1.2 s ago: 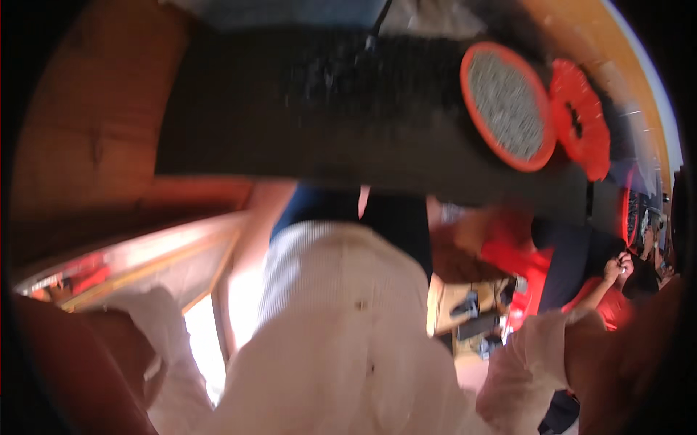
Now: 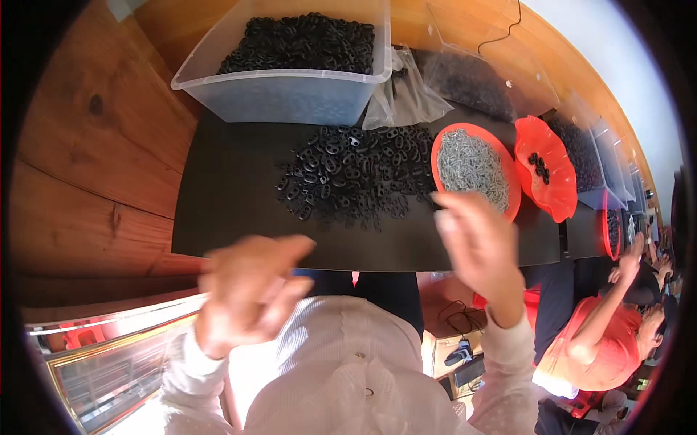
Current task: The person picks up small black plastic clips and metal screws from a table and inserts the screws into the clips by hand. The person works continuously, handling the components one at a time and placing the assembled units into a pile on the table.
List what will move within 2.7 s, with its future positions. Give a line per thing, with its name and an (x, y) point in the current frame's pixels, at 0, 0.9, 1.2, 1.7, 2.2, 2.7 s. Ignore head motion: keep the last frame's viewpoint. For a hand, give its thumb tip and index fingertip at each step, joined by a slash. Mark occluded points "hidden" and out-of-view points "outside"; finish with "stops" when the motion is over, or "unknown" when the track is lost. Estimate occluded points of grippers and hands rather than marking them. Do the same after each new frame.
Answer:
small black plastic clip: (350, 221) (350, 221) (350, 221) (350, 221) (367, 219) hidden
left hand: (312, 281)/(296, 255) (394, 270)/(378, 272) (394, 269)/(377, 272) (394, 270)/(377, 273) (388, 275)/(379, 272) (386, 275)/(371, 275)
right hand: (441, 225)/(442, 195) (396, 185)/(393, 164) (368, 205)/(355, 193) (405, 211)/(391, 194) (385, 237)/(384, 226) (379, 232)/(384, 223)

